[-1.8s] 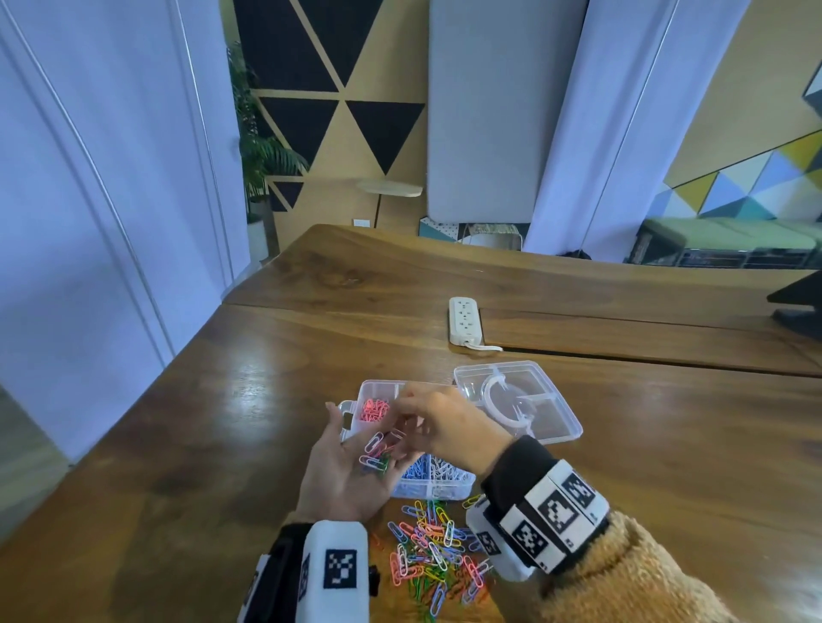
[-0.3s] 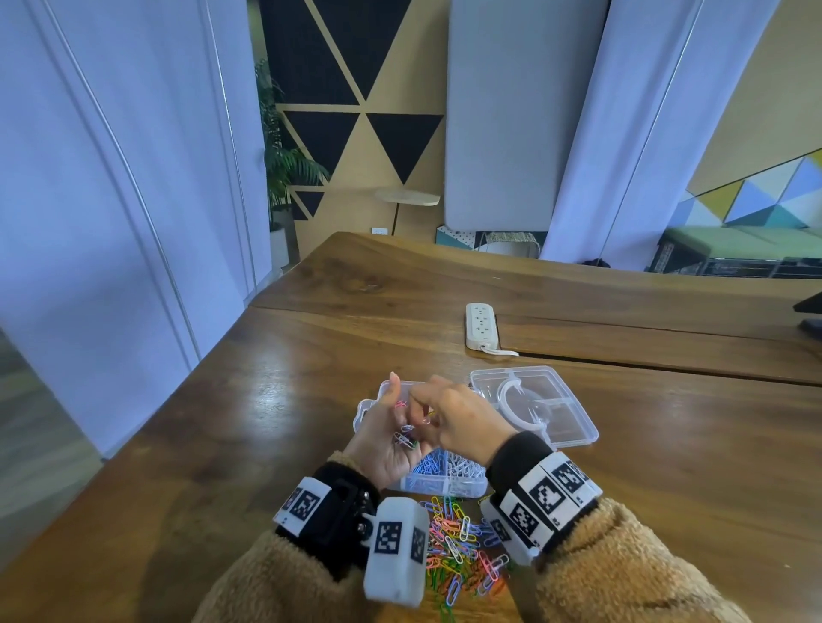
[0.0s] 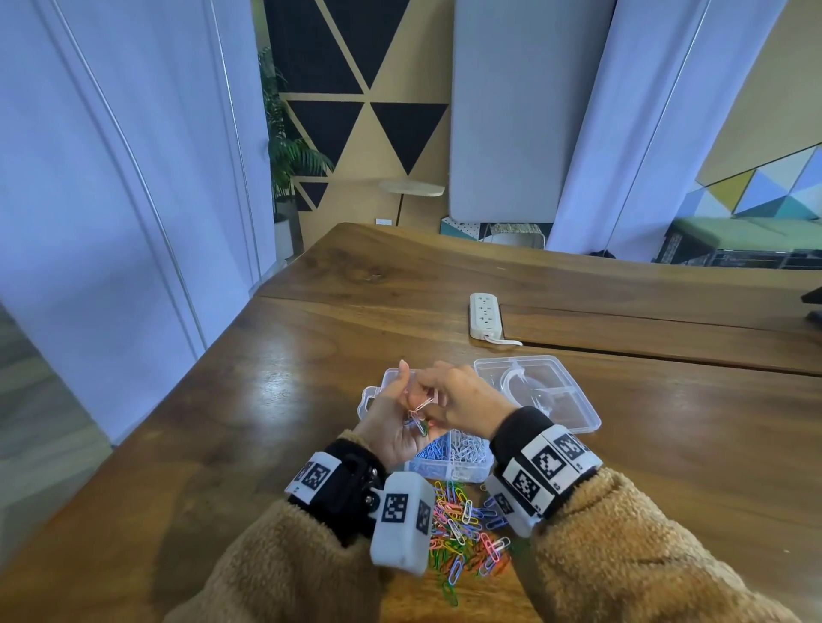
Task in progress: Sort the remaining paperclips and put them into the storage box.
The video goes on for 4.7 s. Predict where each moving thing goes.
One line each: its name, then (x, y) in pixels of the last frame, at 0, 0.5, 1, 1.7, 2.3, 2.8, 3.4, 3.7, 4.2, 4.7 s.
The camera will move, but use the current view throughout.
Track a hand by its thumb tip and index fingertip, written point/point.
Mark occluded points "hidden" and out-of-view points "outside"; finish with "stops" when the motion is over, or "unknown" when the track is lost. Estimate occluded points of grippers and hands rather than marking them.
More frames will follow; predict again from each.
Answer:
small bunch of white, pink and green paperclips: (417, 420) (423, 421) (414, 411) (409, 422) (395, 404) (403, 406) (359, 391) (364, 407) (370, 401) hidden
white paperclips: (420, 406) (434, 397) (435, 404) (445, 392) hidden hidden hidden hidden hidden hidden
left hand: (401, 361)/(444, 386) (406, 359)/(463, 381) (391, 352)/(453, 388) (430, 418)/(455, 396) (407, 383)/(422, 388) (398, 363)/(434, 377) (345, 355)/(382, 364) (349, 358)/(400, 375) (359, 353)/(416, 372) (378, 412)/(397, 370)
right hand: (422, 408)/(415, 406) (434, 405)/(424, 405) (428, 410)/(429, 409) (442, 390)/(453, 383) (462, 392)/(455, 403) (425, 401)/(414, 387) (403, 404)/(396, 401) (389, 382)/(380, 376) (387, 392)/(387, 396) (409, 374)/(409, 372)

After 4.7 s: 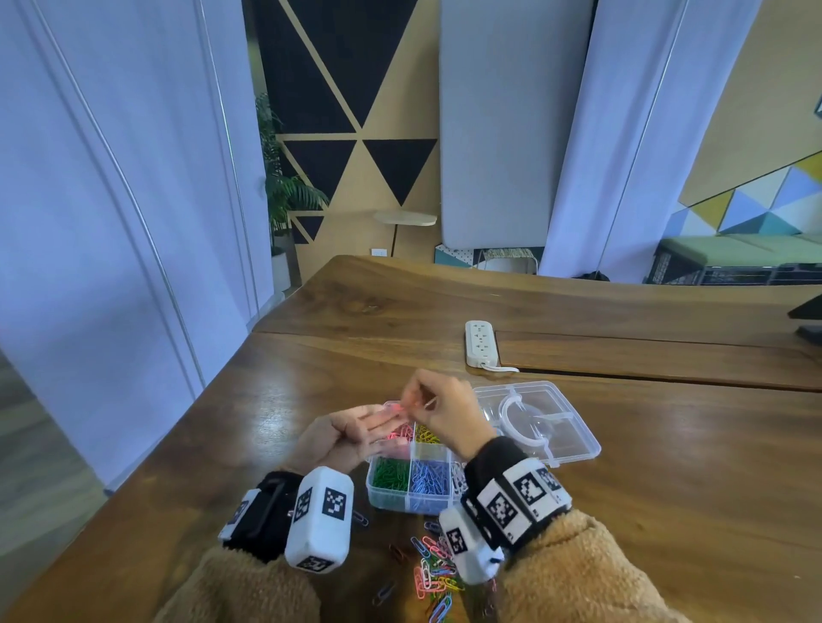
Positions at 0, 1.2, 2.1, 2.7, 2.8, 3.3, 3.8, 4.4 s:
pile of mixed coloured paperclips: (435, 568) (435, 568) (455, 573) (465, 578) (471, 578) (461, 562) stops
bunch of yellow, blue and pink paperclips: hidden hidden hidden hidden (452, 525) (452, 469) (421, 464) (442, 476)
left hand: (376, 448)/(394, 403) (397, 436)/(419, 432) (357, 592)/(343, 493) (436, 568)/(428, 554) (446, 562)/(431, 546) (409, 429)/(430, 444) (424, 426)/(461, 431) (420, 413)/(487, 449)
right hand: (406, 408)/(405, 406) (469, 428)/(453, 449) (454, 583)/(432, 507) (454, 554)/(438, 519) (457, 533)/(454, 513) (456, 484)/(447, 482) (455, 443)/(429, 436) (458, 444)/(441, 448)

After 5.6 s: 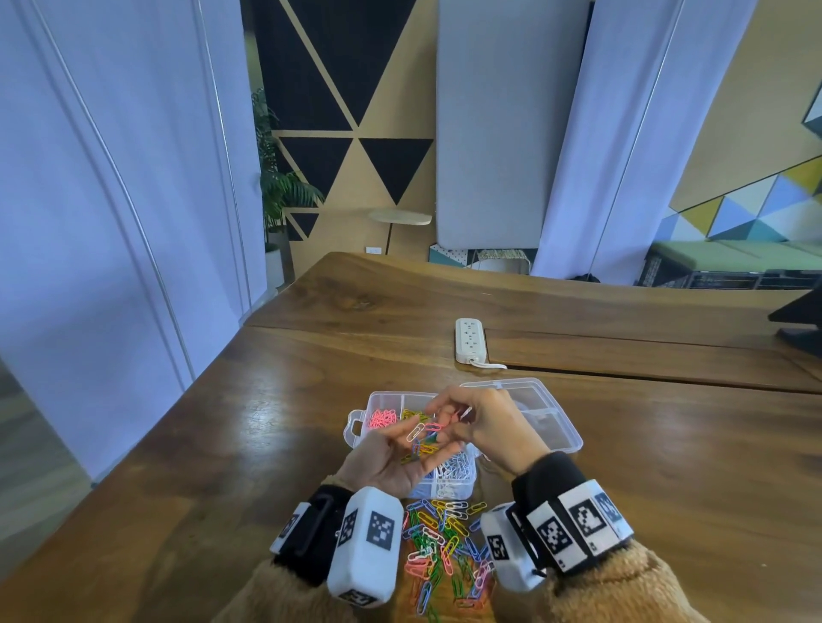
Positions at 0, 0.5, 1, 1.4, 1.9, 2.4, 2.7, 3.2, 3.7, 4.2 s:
bunch of yellow, blue and pink paperclips: (424, 437) (359, 442) (331, 428) (333, 429) (366, 427) (360, 424) (372, 428) (387, 436) stops
left hand: (428, 420)/(454, 426) (386, 427)/(393, 418) (339, 403)/(358, 402) (344, 433)/(358, 404) (334, 386)/(405, 415) (345, 387)/(387, 403) (346, 382)/(401, 407) (366, 383)/(405, 419) (364, 387)/(418, 422) (379, 394)/(427, 416)
right hand: (446, 429)/(429, 416) (428, 386)/(422, 385) (389, 396)/(379, 401) (394, 384)/(382, 391) (399, 408)/(386, 405) (428, 409)/(422, 413) (396, 407)/(386, 407) (388, 424)/(390, 424) (398, 430)/(381, 419) (406, 410)/(388, 407)

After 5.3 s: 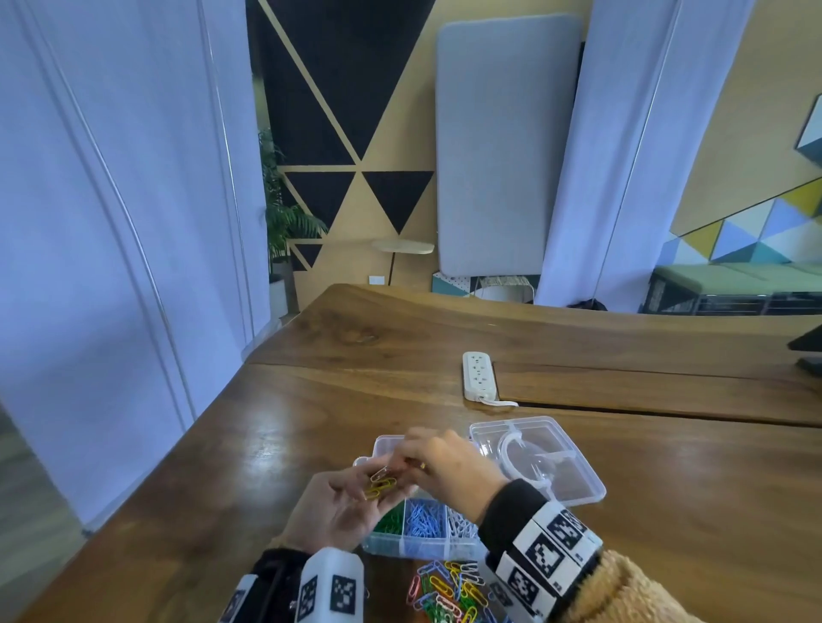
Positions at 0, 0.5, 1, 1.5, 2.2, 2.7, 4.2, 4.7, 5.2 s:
pile of mixed coloured paperclips: (450, 591) (450, 591) (450, 591) (450, 591) (450, 591) (450, 591) (450, 591) outside outside
bunch of yellow, blue and pink paperclips: (380, 484) (383, 497) (374, 490) (367, 483) (394, 475) (401, 483) hidden hidden hidden
left hand: (383, 478)/(412, 463) (362, 434)/(417, 460) (374, 442)/(426, 463) (375, 493)/(398, 470) (413, 480)/(426, 482) (402, 482)/(426, 477) (367, 573)/(353, 542) outside/(402, 570) (433, 620)/(424, 592)
right hand: (399, 462)/(393, 463) (390, 490)/(385, 483) (391, 485)/(392, 481) (437, 434)/(430, 444) (421, 479)/(407, 471) (448, 447)/(440, 449) (486, 600)/(461, 559) outside/(444, 571) (451, 616)/(438, 578)

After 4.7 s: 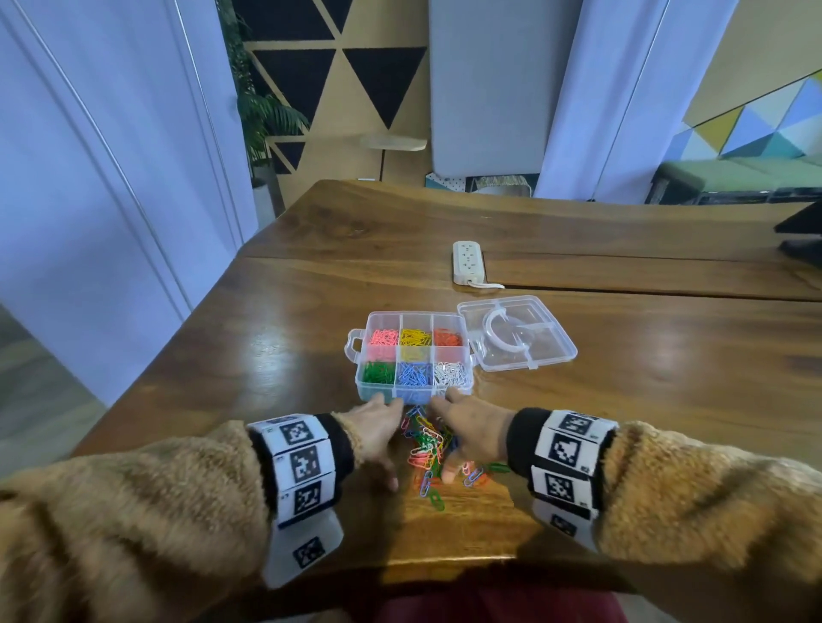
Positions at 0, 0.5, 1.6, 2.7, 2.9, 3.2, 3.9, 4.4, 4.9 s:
pile of mixed coloured paperclips: (434, 452) (436, 456) (436, 434) stops
bunch of mostly yellow and green paperclips: hidden (429, 431) (423, 359) (419, 358) (421, 358) (424, 361) (421, 367) (314, 353) (335, 352)
blue paperclips: hidden hidden hidden (430, 346) (428, 349) (427, 351) (427, 330) (441, 328) hidden
left hand: (399, 485)/(394, 412) (421, 444)/(414, 427) (420, 330)/(450, 327) (428, 325)/(463, 331) (429, 321)/(461, 330) (424, 325)/(458, 324) (426, 327)/(472, 347) (309, 314)/(356, 321) (324, 312)/(379, 321)
right hand: (443, 482)/(431, 411) (436, 440)/(426, 416) (456, 351)/(418, 331) (446, 335)/(431, 335) (435, 347)/(426, 340) (434, 356)/(421, 347) (426, 331)/(420, 315) (441, 327)/(437, 315) (427, 334)/(415, 340)

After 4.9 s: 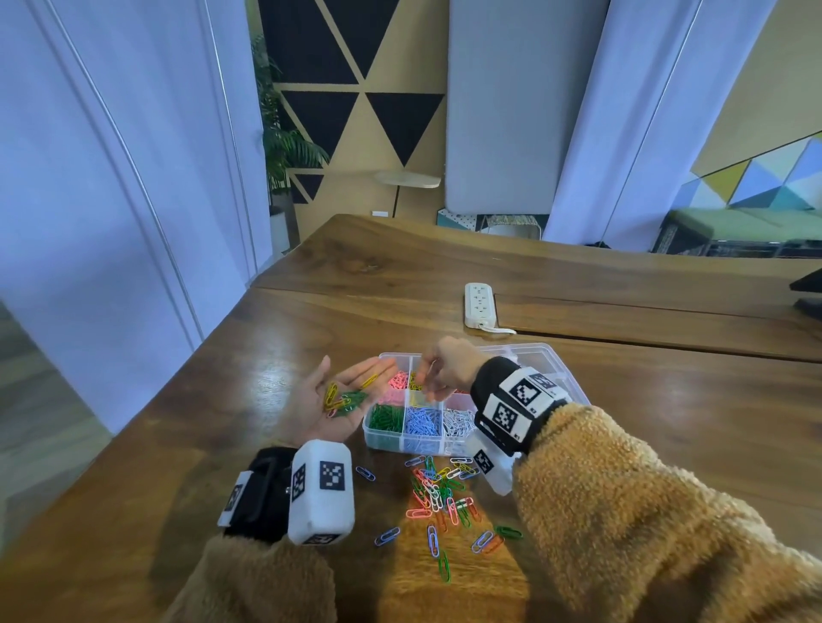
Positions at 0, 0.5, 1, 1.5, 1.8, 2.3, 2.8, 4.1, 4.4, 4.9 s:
bunch of mostly yellow and green paperclips: (344, 397) (390, 404) (402, 405) (404, 404) (406, 399) (406, 390) (348, 386) (396, 403) (408, 419) (414, 438)
green paperclips: hidden (401, 405) (412, 406) (425, 383) (421, 383) (419, 398) (451, 365) hidden hidden hidden
left hand: (336, 355)/(391, 368) (361, 345)/(433, 378) (377, 349)/(449, 376) (403, 359)/(440, 370) (400, 355)/(442, 366) (385, 350)/(449, 363) (341, 361)/(376, 352) (368, 356)/(439, 380) (381, 360)/(448, 396) (397, 372)/(449, 397)
right hand: (438, 382)/(426, 388) (417, 378)/(411, 380) (420, 400)/(417, 393) (437, 383)/(437, 378) (437, 375)/(427, 377) (424, 405)/(436, 393) (454, 373)/(456, 366) (426, 380)/(425, 379) (447, 401)/(439, 402) (415, 414)/(407, 414)

